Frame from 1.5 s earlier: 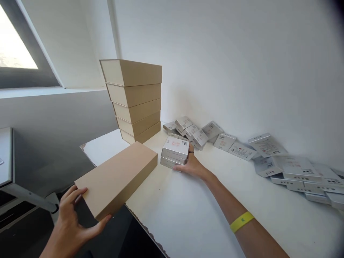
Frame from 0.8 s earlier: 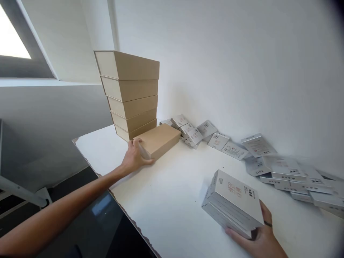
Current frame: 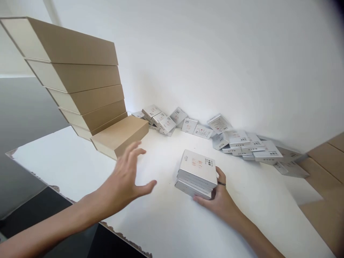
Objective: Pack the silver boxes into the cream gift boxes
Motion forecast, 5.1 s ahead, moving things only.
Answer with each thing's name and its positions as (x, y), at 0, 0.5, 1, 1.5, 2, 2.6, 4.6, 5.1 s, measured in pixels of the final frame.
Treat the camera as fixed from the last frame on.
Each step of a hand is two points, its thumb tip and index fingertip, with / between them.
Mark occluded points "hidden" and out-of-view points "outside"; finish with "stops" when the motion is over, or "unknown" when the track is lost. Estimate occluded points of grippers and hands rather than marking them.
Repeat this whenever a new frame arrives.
tall stack of silver boxes: (197, 173) (184, 150) (183, 150) (183, 150) (183, 149) (189, 158) (192, 162) (192, 162)
short stack of silver boxes: (164, 123) (164, 123) (164, 123) (164, 123) (164, 123) hidden (174, 131) (183, 131)
left hand: (153, 178)/(146, 154) (170, 173)/(162, 149) (119, 148)/(99, 132) (117, 147)/(98, 133) (120, 150)/(100, 130) unknown
right hand: (196, 193)/(211, 166) (183, 167)/(196, 145) (183, 164)/(195, 145) (184, 165)/(195, 145) (184, 164)/(196, 145) (191, 176)/(207, 150) (226, 223)/(228, 191) (234, 230)/(234, 195)

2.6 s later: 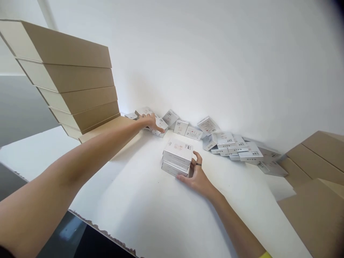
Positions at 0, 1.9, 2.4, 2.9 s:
short stack of silver boxes: hidden (166, 132) (175, 133) (175, 133)
right hand: (178, 174)/(195, 150) (204, 215)/(210, 187) (210, 220)/(214, 190) (211, 223)/(214, 192)

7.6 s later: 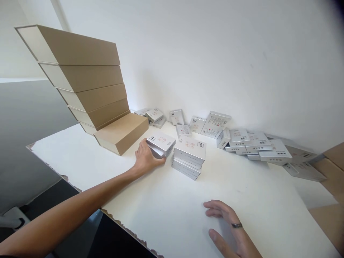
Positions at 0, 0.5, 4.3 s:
short stack of silver boxes: (161, 144) (154, 159) (154, 162)
silver box: (177, 117) (177, 117) (233, 221)
left hand: (165, 157)/(150, 140) (142, 179)/(144, 144) outside/(223, 194)

